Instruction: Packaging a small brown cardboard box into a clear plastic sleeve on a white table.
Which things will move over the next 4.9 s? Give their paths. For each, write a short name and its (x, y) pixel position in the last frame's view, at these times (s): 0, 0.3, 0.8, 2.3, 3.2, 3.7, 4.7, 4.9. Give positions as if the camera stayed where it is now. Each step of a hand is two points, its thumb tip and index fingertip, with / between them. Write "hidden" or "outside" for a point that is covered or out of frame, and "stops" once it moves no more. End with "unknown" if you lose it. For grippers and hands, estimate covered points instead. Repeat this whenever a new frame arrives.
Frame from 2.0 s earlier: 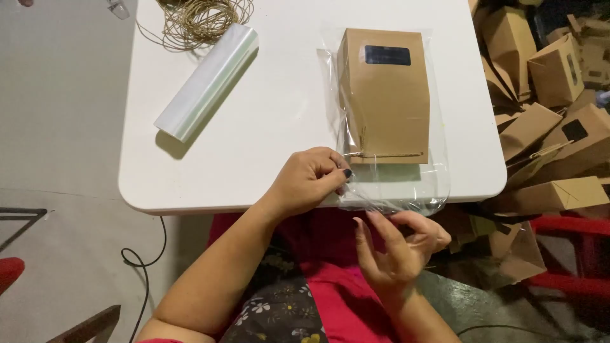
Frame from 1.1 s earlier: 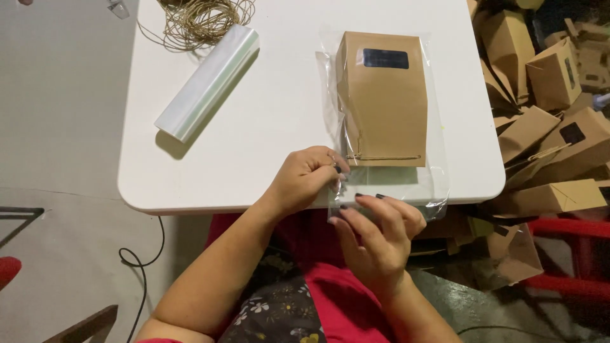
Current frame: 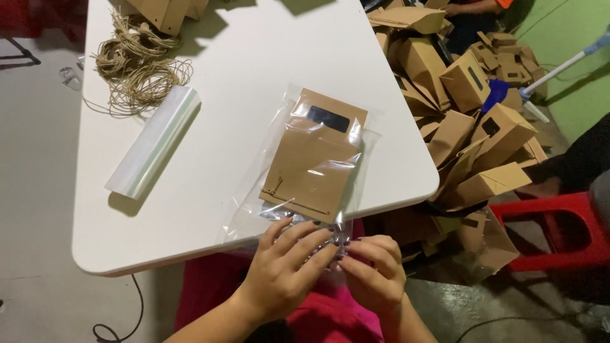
brown cardboard box with window: (314, 156) (316, 167) (313, 173) (324, 151) (323, 155) (324, 157) (317, 196) (312, 199)
clear plastic sleeve: (307, 176) (307, 188) (303, 194) (307, 168) (304, 171) (305, 156) (310, 185) (307, 182)
left hand: (319, 257)/(333, 246) (319, 275)/(324, 279) (323, 291)/(325, 293) (271, 245)/(282, 255) (251, 232)/(261, 233) (207, 154)/(226, 135) (263, 127)/(262, 128) (254, 121)/(251, 125)
right hand: (341, 261)/(341, 261) (362, 276)/(352, 246) (384, 138)/(382, 127) (408, 135)/(405, 130) (397, 139)/(395, 137) (421, 182)/(421, 168) (365, 150)/(361, 140) (342, 122)/(339, 121)

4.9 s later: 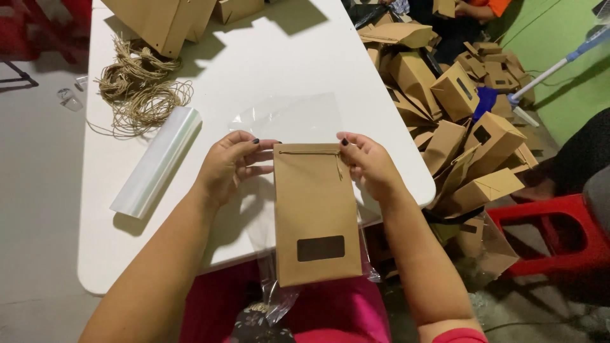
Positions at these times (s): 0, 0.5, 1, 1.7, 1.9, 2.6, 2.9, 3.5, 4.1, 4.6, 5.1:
brown cardboard box with window: (316, 213) (312, 229) (312, 229) (303, 241) (313, 236) (311, 228) (310, 229) (300, 229) (307, 237) (296, 237) (297, 237)
clear plastic sleeve: (311, 197) (304, 206) (306, 205) (304, 215) (311, 210) (310, 205) (311, 204) (301, 203) (308, 212) (300, 213) (300, 213)
left hand: (258, 141)/(255, 145) (262, 148)/(265, 154) (267, 164)/(270, 163) (219, 120)/(249, 126) (277, 166)/(282, 159) (270, 153)/(273, 161) (277, 164)/(276, 165) (267, 155)/(268, 158) (277, 165)/(279, 164) stops
right hand: (342, 139)/(338, 136) (321, 145)/(328, 130) (335, 143)/(348, 144) (332, 154)/(329, 164) (338, 149)/(333, 159) (333, 152)/(331, 155) (336, 152)/(333, 158) (346, 151)/(335, 157) (336, 157)/(333, 164) (331, 164)/(332, 169) (332, 164)/(333, 168)

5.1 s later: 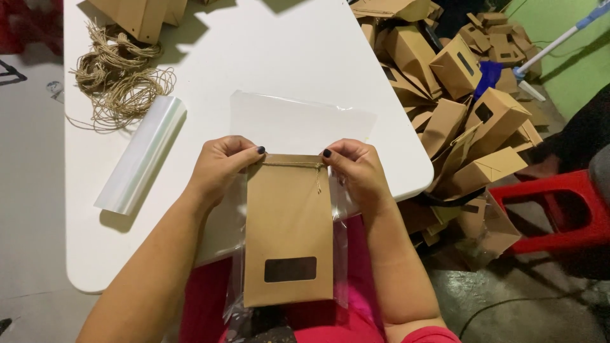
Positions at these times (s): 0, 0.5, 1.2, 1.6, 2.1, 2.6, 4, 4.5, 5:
brown cardboard box with window: (289, 229) (289, 231) (294, 233) (300, 234) (302, 254) (299, 253) (353, 273) (350, 267) (344, 267)
clear plastic sleeve: (292, 204) (292, 206) (298, 210) (304, 210) (306, 229) (305, 227) (357, 249) (356, 246) (350, 252)
left hand: (263, 153)/(263, 155) (262, 154)/(261, 156) (271, 155)/(273, 157) (268, 149)/(273, 159) (286, 172)/(291, 179) (288, 172)/(294, 179) (305, 248)/(323, 265) (309, 242)/(327, 256) (282, 235)/(275, 218)
right hand: (323, 151)/(324, 155) (322, 152)/(322, 154) (326, 151)/(324, 156) (373, 144)/(366, 149) (277, 160)/(270, 136) (298, 109)/(300, 99) (404, 246)/(391, 256) (394, 271)/(396, 261) (367, 256)/(358, 256)

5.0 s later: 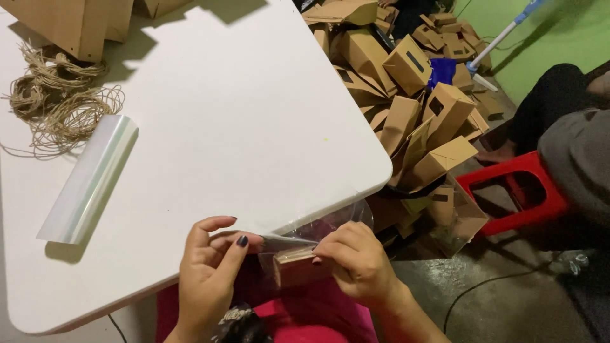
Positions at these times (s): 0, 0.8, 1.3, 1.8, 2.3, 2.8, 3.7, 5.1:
brown cardboard box with window: (305, 266) (312, 261) (305, 221) (289, 205) (289, 206) (243, 165) (267, 186) (269, 134)
clear plastic sleeve: (311, 250) (310, 255) (305, 224) (288, 208) (288, 209) (243, 168) (265, 189) (269, 114)
left hand: (241, 241)/(234, 225) (279, 258)/(287, 252) (272, 175)/(275, 178) (267, 157)/(258, 166) (262, 162)/(261, 165) (208, 124)/(206, 124) (232, 123)/(241, 120) (235, 143)/(239, 122)
right hand: (327, 252)/(318, 253) (335, 247)/(327, 242) (321, 156)/(323, 149) (316, 151)/(319, 136) (310, 150)/(311, 134) (330, 140)/(329, 137) (289, 143)/(292, 130) (287, 80)/(294, 63)

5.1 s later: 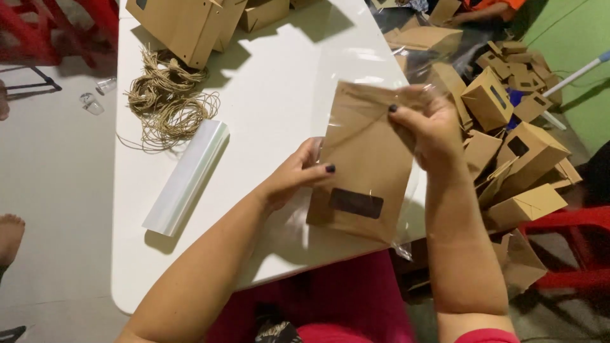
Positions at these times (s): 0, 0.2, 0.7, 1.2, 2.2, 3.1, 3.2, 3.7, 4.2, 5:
brown cardboard box with window: (363, 163) (341, 216) (342, 216) (361, 220) (364, 230) (337, 136) (333, 145) (325, 149) (331, 135) (360, 147)
clear plastic sleeve: (367, 144) (343, 197) (343, 197) (361, 201) (365, 210) (342, 105) (336, 112) (327, 129) (335, 113) (365, 128)
left hand: (332, 168)/(330, 145) (322, 156)/(317, 141) (306, 144)/(312, 142) (316, 148)/(321, 144) (329, 154)/(329, 157) (295, 46)/(300, 50) (285, 46)/(290, 48) (291, 66)/(296, 68) (293, 62)/(298, 67) (302, 54)/(320, 71)
right hand: (393, 113)/(402, 97) (350, 169)/(352, 159) (379, 137)/(376, 136) (412, 102)/(418, 94) (405, 153)/(401, 154) (429, 50)/(415, 54) (414, 53)/(402, 60) (376, 85)/(369, 85) (386, 71)/(381, 72) (406, 60)/(398, 63)

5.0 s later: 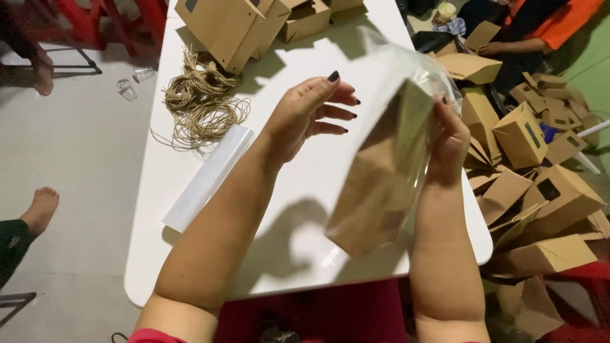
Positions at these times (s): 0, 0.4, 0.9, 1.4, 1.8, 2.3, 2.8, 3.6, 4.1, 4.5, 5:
brown cardboard box with window: (381, 171) (418, 185) (391, 167) (375, 151) (376, 159) (361, 156) (319, 103) (307, 95) (317, 104) (355, 141) (353, 167)
clear plastic sleeve: (389, 153) (421, 169) (399, 150) (389, 132) (390, 140) (375, 137) (324, 98) (312, 90) (321, 94) (364, 122) (363, 150)
left hand: (335, 77)/(351, 93) (401, 130)/(408, 100) (414, 163)/(412, 85) (364, 98)/(343, 43) (377, 119)/(380, 77) (353, 100)/(364, 88) (274, 49)/(280, 39) (252, 48)/(251, 38) (277, 52)/(277, 42) (339, 89)/(341, 72) (345, 110)/(329, 78)
right hand: (440, 91)/(431, 93) (454, 105)/(446, 105) (447, 99)/(440, 79) (445, 98)/(438, 103) (444, 104)/(440, 109) (478, 95)/(471, 98) (397, 132)/(388, 119) (387, 150)/(384, 123) (405, 142)/(394, 120) (424, 102)/(447, 84) (434, 102)/(408, 105)

